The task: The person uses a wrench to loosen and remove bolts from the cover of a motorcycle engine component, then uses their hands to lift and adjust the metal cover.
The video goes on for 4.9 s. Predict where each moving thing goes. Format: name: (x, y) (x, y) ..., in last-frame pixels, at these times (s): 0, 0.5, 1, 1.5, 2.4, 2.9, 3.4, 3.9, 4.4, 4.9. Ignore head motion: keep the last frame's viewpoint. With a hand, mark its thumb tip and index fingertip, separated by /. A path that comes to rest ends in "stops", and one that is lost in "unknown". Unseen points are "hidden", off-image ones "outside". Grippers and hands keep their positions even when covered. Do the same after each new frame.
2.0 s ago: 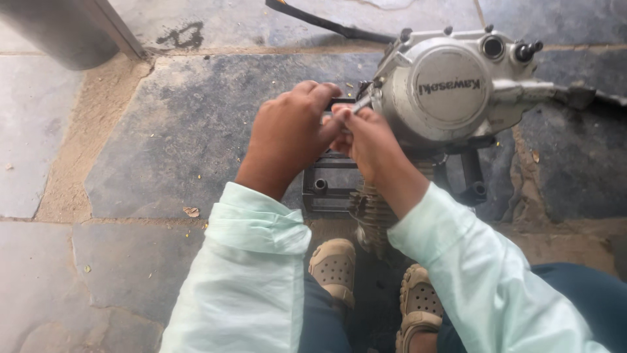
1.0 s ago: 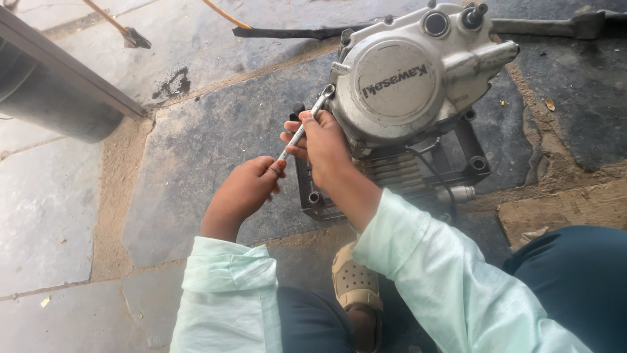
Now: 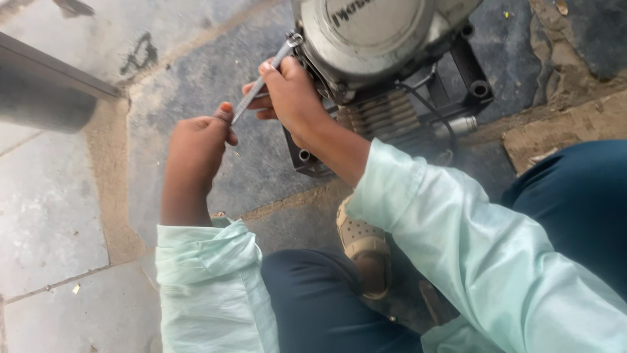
silver ring wrench: (255, 90) (256, 92) (259, 95) (257, 84) (267, 98) (286, 98) (267, 102) (233, 92) (195, 81) (249, 88)
left hand: (231, 107)/(235, 145) (230, 103)/(237, 146) (242, 113)/(247, 157) (248, 111)/(254, 146) (258, 102)/(269, 134) (301, 99)/(311, 123) (264, 55)/(275, 73) (229, 66)/(230, 66) (236, 34)/(232, 62) (241, 52)/(249, 65)
right hand: (268, 66)/(263, 76) (265, 57)/(260, 68) (267, 65)/(261, 75) (262, 99)/(268, 102) (340, 99)/outside (326, 94)/outside (331, 100)/(300, 6) (334, 91)/(301, 4) stops

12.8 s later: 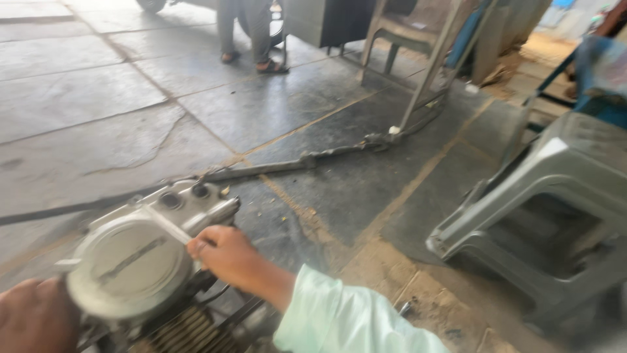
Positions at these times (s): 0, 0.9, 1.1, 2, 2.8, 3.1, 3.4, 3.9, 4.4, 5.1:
silver ring wrench: (186, 238) outside outside (95, 351) (102, 344) (72, 351) (88, 351) (134, 338) (156, 316) (299, 332)
right hand: (192, 246)/(195, 252) outside outside outside (90, 327)/(89, 325) (74, 328)/(73, 327) (84, 325)/(80, 327) (122, 338)/(112, 348) (162, 331)/(148, 334) (265, 319)/(254, 318)

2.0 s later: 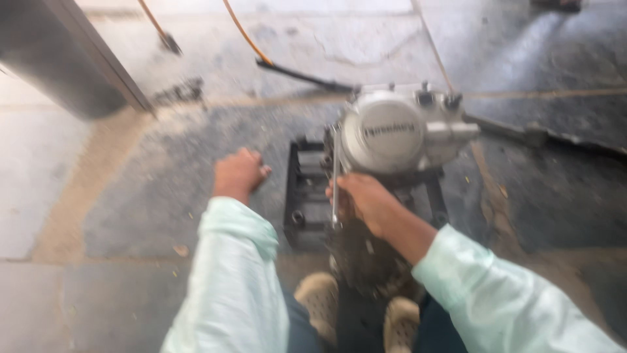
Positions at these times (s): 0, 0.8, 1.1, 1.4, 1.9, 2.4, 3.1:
silver ring wrench: (336, 176) (331, 176) (319, 169) (329, 174) (361, 183) (387, 177) (543, 258)
left hand: (271, 172)/(258, 165) (278, 178)/(267, 171) (280, 184)/(270, 178) (281, 184)/(271, 177) (320, 155)/(315, 149) (349, 142)/(347, 135) (341, 144)/(347, 131)
right hand: (340, 182)/(333, 187) (331, 161)/(328, 160) (327, 156)/(324, 155) (335, 157)/(330, 157) (355, 178)/(346, 181) (388, 189)/(374, 186) (510, 228)/(506, 220)

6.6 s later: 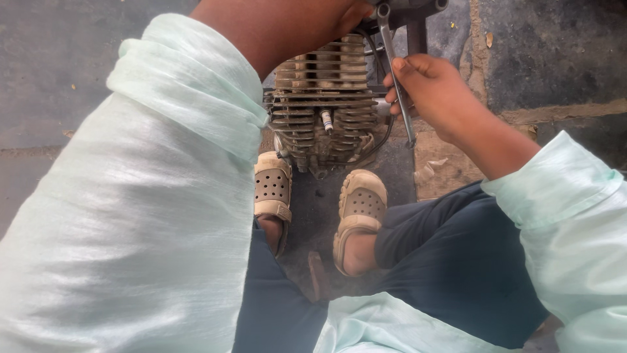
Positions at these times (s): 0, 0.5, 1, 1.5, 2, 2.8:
silver ring wrench: (397, 77) (504, 18) (498, 34) (489, 57) (560, 42) (448, 70)
right hand: (398, 63)/(390, 87) (494, 15)/(505, 32) (512, 35)/(511, 39) (507, 51)/(505, 39) (517, 42)/(521, 31) (443, 50)/(432, 62)

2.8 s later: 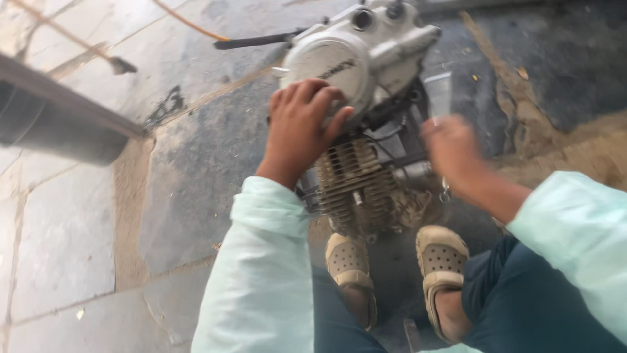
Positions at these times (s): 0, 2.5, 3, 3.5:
silver ring wrench: (441, 134) (446, 140) (485, 119) (430, 149)
right hand: (429, 124)/(427, 133) (440, 148)/(435, 150) (458, 129)/(451, 127) (432, 145)/(428, 144)

